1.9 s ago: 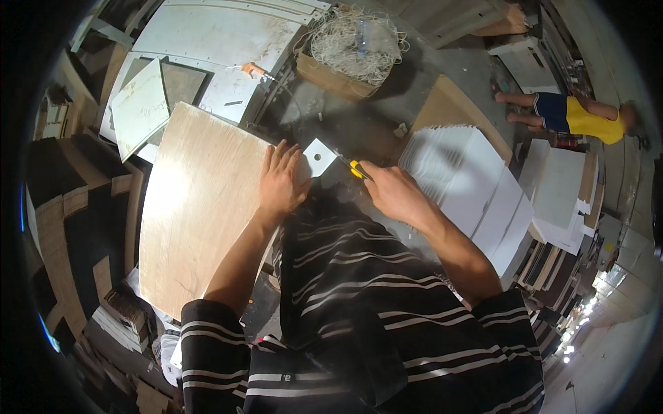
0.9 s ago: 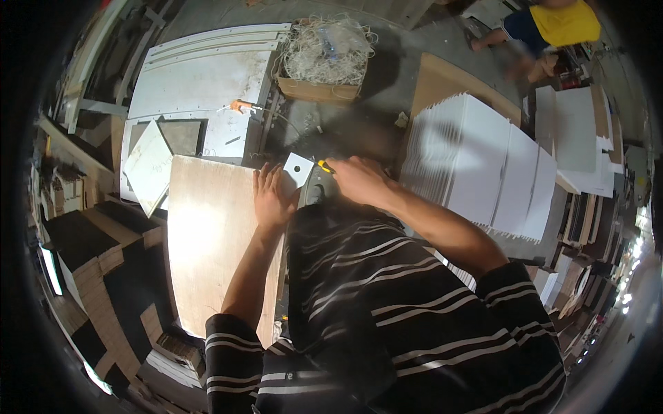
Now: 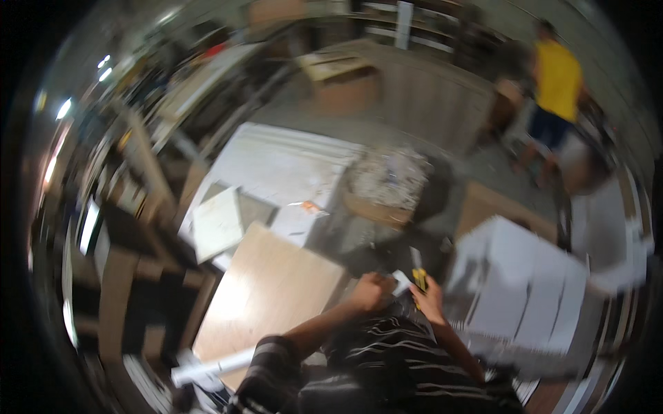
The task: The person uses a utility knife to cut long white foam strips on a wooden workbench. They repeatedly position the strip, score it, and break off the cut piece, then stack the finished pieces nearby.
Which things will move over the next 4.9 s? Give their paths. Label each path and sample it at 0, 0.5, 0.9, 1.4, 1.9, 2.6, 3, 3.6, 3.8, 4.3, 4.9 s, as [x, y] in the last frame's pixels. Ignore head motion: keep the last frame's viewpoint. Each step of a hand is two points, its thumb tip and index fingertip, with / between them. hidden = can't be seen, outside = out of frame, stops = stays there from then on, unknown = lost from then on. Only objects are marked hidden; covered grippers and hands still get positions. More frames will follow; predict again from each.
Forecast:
long white strip: [243, 360] [284, 311] [295, 299] [280, 300] [290, 317] [288, 315] [287, 313] [284, 311] [283, 312] stops
yellow utility knife: [420, 276] [466, 298] [454, 305] [407, 339] [382, 366] [382, 382] [386, 379] [367, 371] [363, 372] [363, 374] [342, 367]
left hand: [386, 297]/[392, 282] [427, 317]/[438, 307] [417, 326]/[412, 316] [362, 360]/[358, 354] [352, 369]/[354, 369] [350, 366]/[353, 368] [351, 367]/[355, 364] [351, 370]/[353, 366] [349, 372]/[350, 368] [351, 380]/[350, 374] [351, 382]/[349, 375]
right hand: [411, 285]/[416, 278] [456, 306]/[458, 301] [444, 312]/[447, 309] [399, 349]/[403, 346] [375, 370]/[377, 371] [386, 390]/[386, 378] [389, 386]/[388, 375] [372, 375]/[368, 366] [369, 376]/[364, 368] [370, 377]/[362, 370] [349, 370]/[341, 363]

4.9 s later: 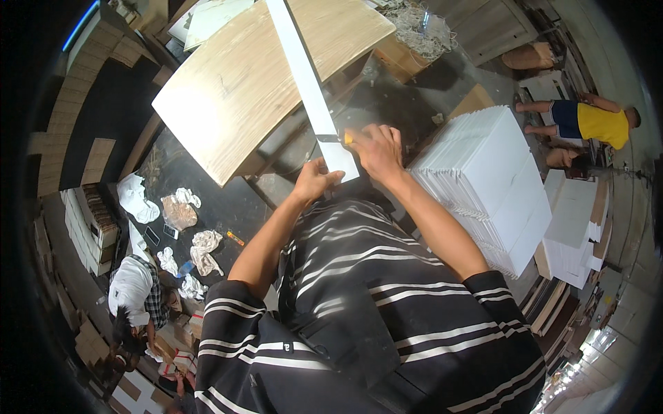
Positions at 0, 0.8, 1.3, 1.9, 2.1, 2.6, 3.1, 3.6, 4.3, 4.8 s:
long white strip: [296, 57] [296, 57] [294, 55] [294, 55] [296, 55] [296, 56] [287, 68] [269, 95] [263, 116] [274, 137]
yellow utility knife: [347, 138] [352, 146] [348, 139] [349, 143] [348, 142] [328, 122] [303, 84] [286, 62] [291, 35] [303, 23]
left hand: [343, 172]/[341, 165] [342, 160]/[336, 151] [338, 151]/[333, 147] [340, 144]/[334, 143] [339, 147]/[333, 144] [333, 151]/[330, 149] [307, 167]/[305, 166] [270, 209]/[269, 207] [257, 288]/[256, 284] [269, 336]/[267, 336]
right hand: [354, 145]/[348, 132] [359, 154]/[355, 140] [353, 147]/[349, 133] [352, 150]/[351, 137] [352, 149]/[350, 136] [333, 129]/[332, 114] [306, 91]/[306, 78] [288, 70]/[291, 59] [290, 42]/[294, 35] [302, 28]/[307, 23]

